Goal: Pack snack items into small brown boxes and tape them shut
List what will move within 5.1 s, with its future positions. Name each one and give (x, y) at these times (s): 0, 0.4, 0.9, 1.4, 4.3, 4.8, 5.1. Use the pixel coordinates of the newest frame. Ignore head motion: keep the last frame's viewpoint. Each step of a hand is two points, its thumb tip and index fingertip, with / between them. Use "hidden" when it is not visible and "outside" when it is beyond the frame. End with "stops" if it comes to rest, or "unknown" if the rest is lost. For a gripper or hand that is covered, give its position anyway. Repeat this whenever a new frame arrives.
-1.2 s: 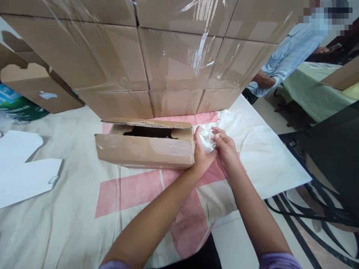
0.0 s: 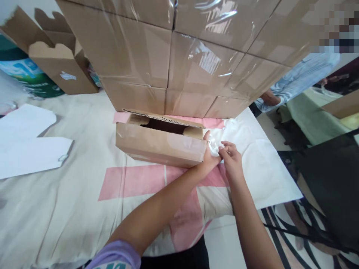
right hand: (219, 147)/(221, 156) (223, 151)/(223, 159) (223, 151)/(228, 161) (222, 152)/(230, 165) (221, 156)/(226, 166) stops

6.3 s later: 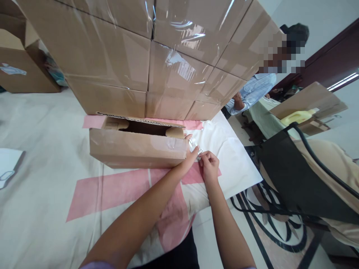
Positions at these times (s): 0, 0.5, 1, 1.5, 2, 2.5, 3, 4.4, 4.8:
small brown cardboard box: (139, 144) (139, 144) (139, 144) (139, 144) (139, 144) (139, 144) (139, 144) (145, 146) (151, 142)
strip of clear tape: (200, 155) (199, 155) (201, 155) (203, 153) (199, 151) (191, 148) (170, 139) (114, 88) (130, 124)
left hand: (196, 146)/(194, 136) (197, 146)/(194, 136) (196, 145)/(193, 135) (201, 148)/(203, 145) unknown

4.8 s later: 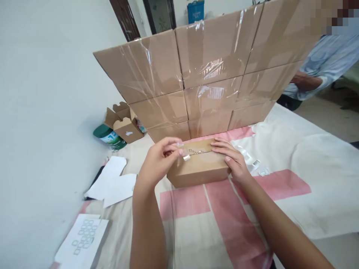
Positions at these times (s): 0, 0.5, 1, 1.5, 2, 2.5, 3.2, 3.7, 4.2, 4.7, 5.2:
white label backing sheet: (120, 190) (120, 190) (120, 190) (120, 190) (120, 190) (120, 190) (120, 190) (120, 190) (122, 183) (121, 187) (133, 184)
left hand: (183, 149)/(182, 138) (190, 157)/(190, 142) (184, 160)/(189, 143) (185, 158)/(182, 142) (183, 148)/(182, 145) (186, 157)/(181, 147) (183, 146)/(180, 147) (153, 150)/(152, 154) (132, 192)/(130, 187) (131, 190)/(134, 187) (137, 201)/(139, 201)
right hand: (223, 157)/(211, 149) (224, 155)/(213, 148) (223, 156)/(212, 149) (223, 157)/(212, 150) (222, 158)/(211, 150) (220, 159)/(210, 152) (220, 161)/(209, 153) (212, 167)/(210, 153) (209, 167)/(207, 156) stops

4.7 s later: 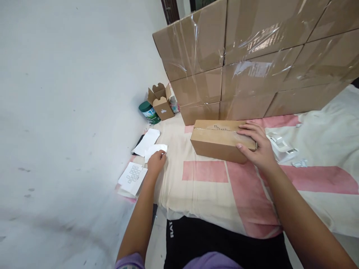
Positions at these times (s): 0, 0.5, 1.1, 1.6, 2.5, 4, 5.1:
white label backing sheet: (156, 152) (165, 151) stops
small green-bordered sticker: hidden hidden (191, 163) (217, 162) (258, 141) stops
left hand: (163, 155)/(165, 154) (168, 163)/(169, 164) (188, 161)/(186, 156) (211, 163)/(208, 154) (191, 145)/(190, 147) (190, 143)/(193, 138) (193, 142)/(192, 139)
right hand: (236, 143)/(237, 134) (236, 144)/(237, 134) (226, 158)/(228, 151) (218, 165)/(216, 165) (260, 143)/(258, 141) (255, 146)/(255, 141) (254, 146)/(254, 144)

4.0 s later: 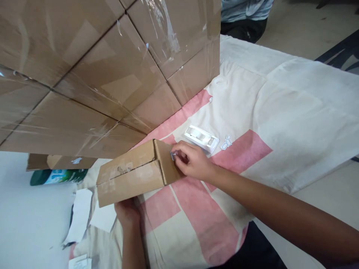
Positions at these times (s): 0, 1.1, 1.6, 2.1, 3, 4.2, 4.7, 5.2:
small brown cardboard box: (139, 173) (138, 171) (137, 171) (137, 173) (139, 188) (160, 203) (281, 50) (220, 64)
small green-bordered sticker: (173, 155) (172, 155) (170, 154) (171, 156) (177, 182) hidden hidden hidden
left hand: (119, 190)/(122, 180) (118, 190)/(122, 181) (118, 191)/(121, 181) (118, 190)/(122, 183) (112, 193)/(124, 187) (127, 195)/(138, 198) (146, 188)/(151, 191) (79, 211)/(82, 208)
right hand: (177, 157)/(171, 155) (176, 158)/(172, 158) (176, 158)/(173, 161) (174, 165)/(174, 165) (168, 193)/(162, 178) (196, 235)/(220, 184) (268, 87)/outside (222, 100)/(227, 75)

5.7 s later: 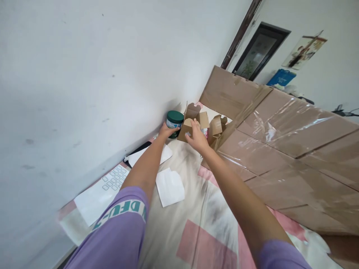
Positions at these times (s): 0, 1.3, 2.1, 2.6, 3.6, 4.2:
small brown box with notched flaps: (192, 123) (203, 120) (200, 142) (199, 160) (198, 170) (241, 229)
green can with lid: (174, 124) (170, 123) (174, 112) (177, 112) (182, 106) (215, 161)
left hand: (179, 130)/(168, 122) (177, 128)/(173, 125) (179, 121)/(166, 110) (183, 118)/(170, 113) (193, 109)/(181, 106) (211, 160)/(212, 152)
right hand: (187, 136)/(191, 122) (186, 149)/(188, 143) (178, 156)/(185, 150) (185, 172)/(186, 168) (192, 205)/(193, 204) outside/(265, 263)

